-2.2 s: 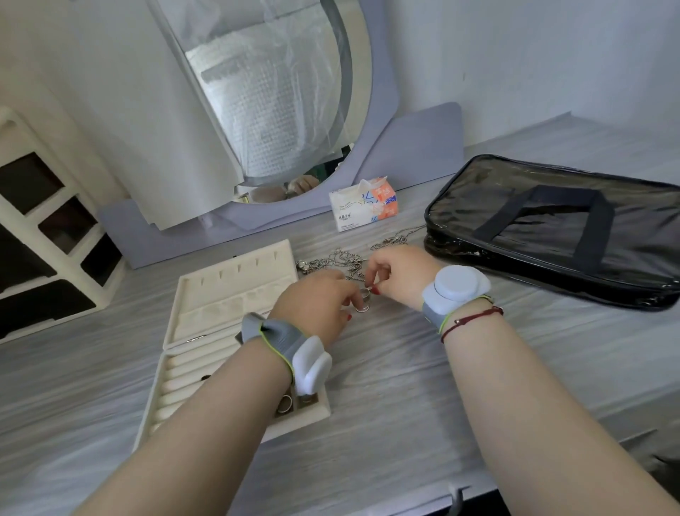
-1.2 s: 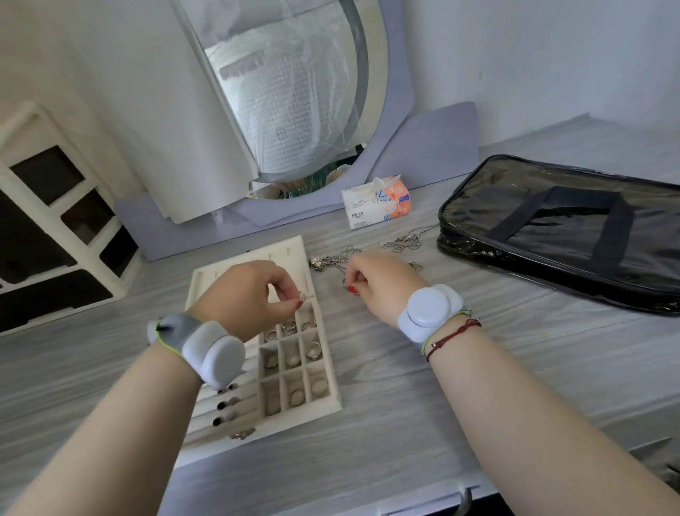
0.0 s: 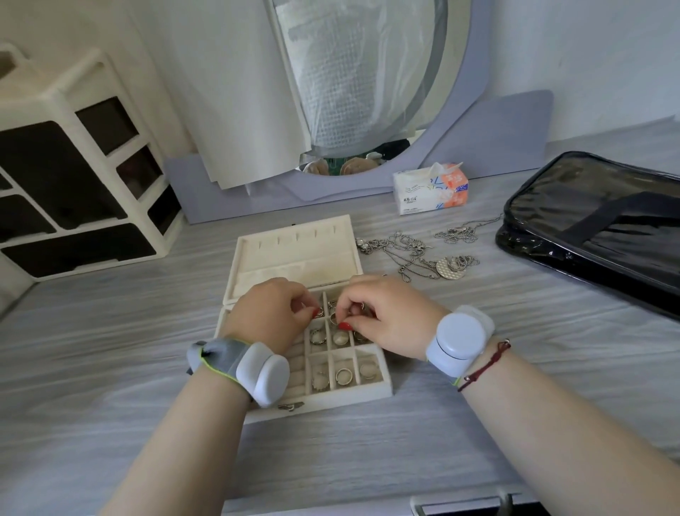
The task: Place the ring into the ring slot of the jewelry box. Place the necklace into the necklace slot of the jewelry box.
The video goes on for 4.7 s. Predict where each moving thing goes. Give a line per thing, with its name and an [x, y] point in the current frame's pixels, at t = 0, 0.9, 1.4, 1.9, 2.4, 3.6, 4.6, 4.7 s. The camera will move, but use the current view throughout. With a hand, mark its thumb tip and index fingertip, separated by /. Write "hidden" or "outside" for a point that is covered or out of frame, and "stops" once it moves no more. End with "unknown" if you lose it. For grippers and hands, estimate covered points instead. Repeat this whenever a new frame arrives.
silver necklace with round black star pendant: [450, 267] [450, 267] [450, 267] [431, 259] [455, 257] [352, 170] [223, 284] [217, 295]
left hand: [313, 303]/[318, 307] [221, 330]/[224, 293] [224, 336]/[229, 295] [222, 335]/[232, 303] [216, 328]/[225, 301] [327, 162]/[326, 166] [223, 288]/[238, 269] [223, 280]/[232, 261]
right hand: [344, 318]/[337, 320] [319, 333]/[317, 337] [328, 336]/[315, 340] [432, 269]/[425, 262] [469, 269]/[460, 271] [370, 225]/[366, 227] [186, 197]/[190, 222] [192, 203]/[201, 225]

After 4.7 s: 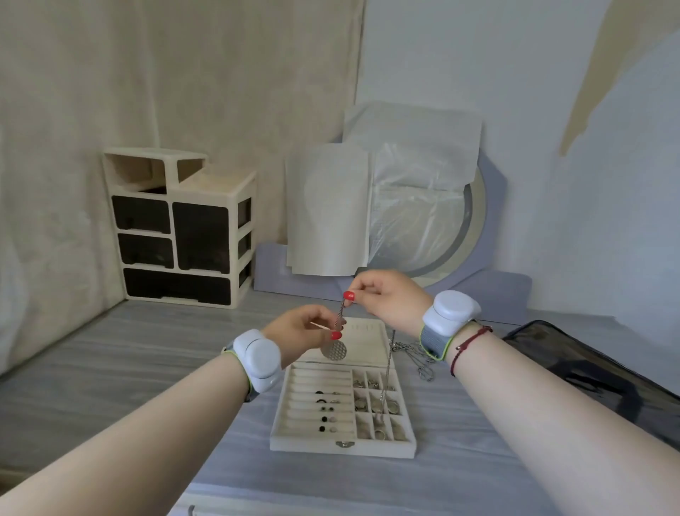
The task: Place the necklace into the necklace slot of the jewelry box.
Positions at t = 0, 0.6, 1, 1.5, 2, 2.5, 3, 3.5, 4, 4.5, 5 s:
silver necklace with round black star pendant: [337, 343] [316, 305] [307, 296] [301, 307] [295, 320] [296, 323] stops
left hand: [338, 335]/[342, 326] [306, 312]/[315, 316] [293, 304]/[301, 305] [289, 310]/[290, 310] [288, 321]/[289, 323] [290, 326]/[294, 327] [295, 327]/[298, 329] [291, 324]/[294, 325] [287, 324]/[292, 326] [288, 325]/[292, 327] [292, 326]/[295, 327]
right hand: [348, 291]/[347, 303] [331, 289]/[331, 301] [325, 285]/[322, 295] [316, 306]/[324, 307] [315, 318]/[317, 318] [317, 322]/[320, 320] [321, 326]/[322, 324] [317, 323]/[317, 323] stops

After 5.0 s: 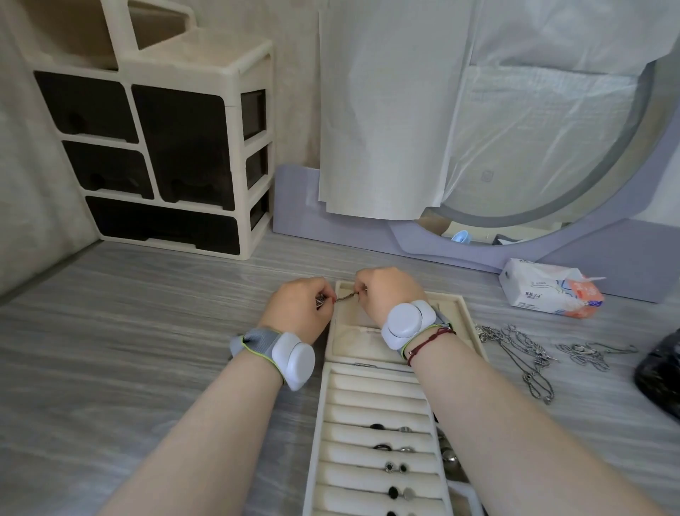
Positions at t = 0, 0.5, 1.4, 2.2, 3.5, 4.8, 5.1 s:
silver necklace with round black star pendant: [336, 300] [337, 301] [349, 298] [354, 297] [342, 301] [357, 310] [358, 311]
left hand: [329, 298]/[333, 298] [333, 301]/[336, 301] [336, 301]/[348, 297] [342, 301]/[356, 292] [359, 314]/[341, 307] [348, 304]/[344, 306] [346, 305]/[355, 290]
right hand: [372, 290]/[359, 290] [372, 292]/[361, 293] [367, 293]/[355, 296] [380, 297]/[364, 297] [374, 309]/[362, 300] stops

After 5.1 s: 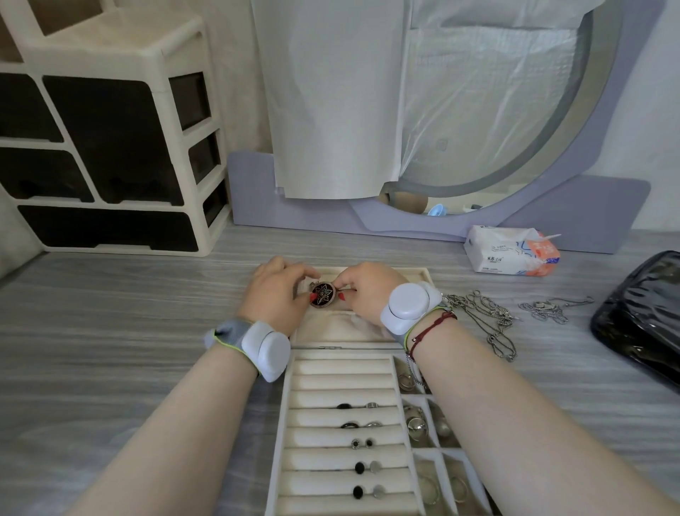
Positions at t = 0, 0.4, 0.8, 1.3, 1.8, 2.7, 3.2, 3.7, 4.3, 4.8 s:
silver necklace with round black star pendant: [323, 295] [327, 307] [321, 296] [320, 295] [320, 296] [316, 292] [317, 275] [317, 283] [315, 285] [309, 282]
cream jewelry box with hinged lid: [363, 368] [363, 368] [363, 368] [363, 368] [363, 368] [363, 368] [375, 359] [374, 357] stops
left hand: [310, 290]/[318, 274] [327, 294]/[335, 291] [328, 299]/[325, 281] [315, 300]/[329, 309] [305, 292]/[317, 290] [309, 297]/[318, 291] [308, 290]/[300, 266] [303, 289]/[302, 259] [306, 288]/[300, 254] [302, 283]/[297, 244]
right hand: [342, 291]/[328, 288] [341, 290]/[329, 285] [343, 289]/[328, 284] [344, 286]/[328, 282] [353, 284]/[344, 289] [334, 264]/[344, 283] [335, 220]/[334, 234] [340, 231]/[340, 237] [349, 275]/[336, 283] [333, 301]/[345, 309]

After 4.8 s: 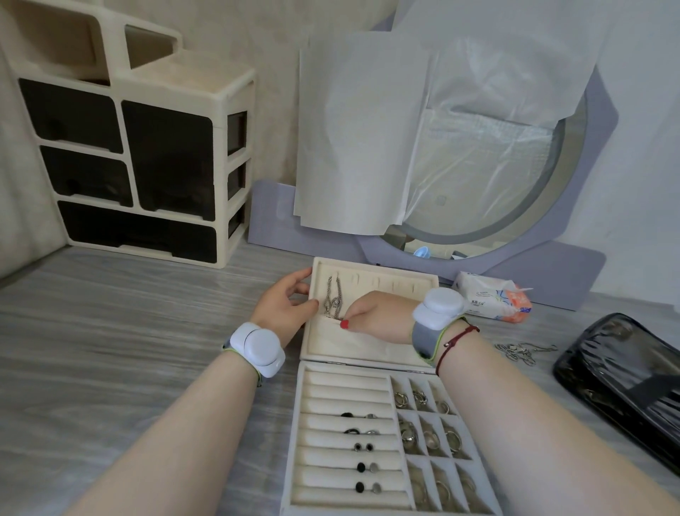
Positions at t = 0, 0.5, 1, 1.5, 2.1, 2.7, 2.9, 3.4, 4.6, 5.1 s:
silver necklace with round black star pendant: [334, 302] [330, 298] [331, 296] [328, 296] [320, 321] stops
silver necklace with small charm pendant: [446, 335] [446, 335] [446, 335] [446, 335] [446, 335] [446, 335] [446, 335] [440, 330] [591, 354] [508, 426]
cream jewelry box with hinged lid: [371, 373] [367, 371] [367, 370] [366, 369] [365, 372] [366, 384] [359, 390] stops
left hand: [314, 303]/[313, 269] [317, 300]/[314, 266] [312, 299]/[311, 264] [309, 297]/[310, 262] [307, 300]/[313, 270] [306, 313]/[309, 306] [304, 317]/[301, 316] [317, 280]/[330, 277] [484, 333]/[497, 323] [402, 365]/[409, 356]
right hand: [342, 322]/[354, 330] [345, 309]/[334, 298] [345, 310]/[337, 313] [337, 316]/[333, 308] [351, 303]/[338, 307] [429, 300]/[417, 301] [455, 318]/[443, 319] [433, 333]/[439, 340] [508, 319]/[503, 312] [501, 355]/[512, 369]

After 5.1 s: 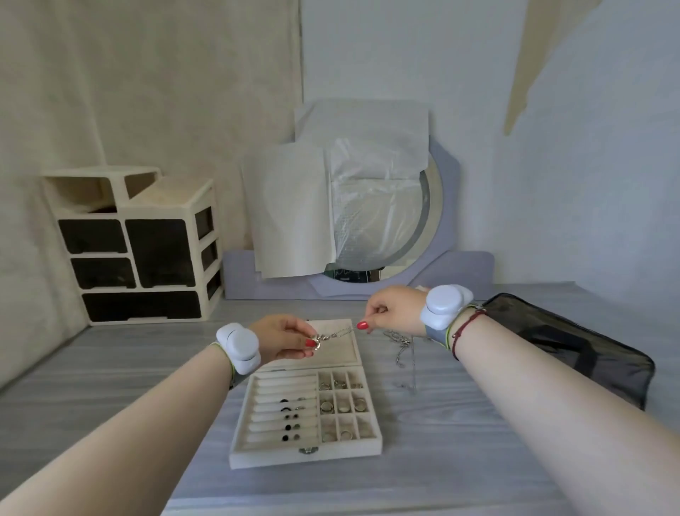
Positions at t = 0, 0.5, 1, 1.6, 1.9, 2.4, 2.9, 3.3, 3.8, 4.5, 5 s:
silver necklace with small charm pendant: [325, 338] [318, 357] [303, 357] [268, 325] [259, 325] [272, 323] [265, 331] [267, 334] [268, 331] [282, 342] [288, 344]
left hand: [312, 343]/[315, 337] [310, 373]/[320, 354] [307, 349]/[313, 343] [269, 319]/[269, 319] [259, 319]/[261, 321] [258, 324]/[259, 320] [261, 331]/[264, 330] [261, 333]/[265, 332] [262, 329]/[263, 327] [288, 332]/[290, 325] [289, 337]/[297, 334]
right hand: [357, 320]/[369, 329] [323, 305]/[325, 319] [314, 300]/[315, 317] [307, 297]/[309, 306] [297, 311]/[301, 310] [296, 321]/[299, 319] [295, 329]/[296, 326] [299, 329]/[294, 331] [297, 334]/[298, 334] stops

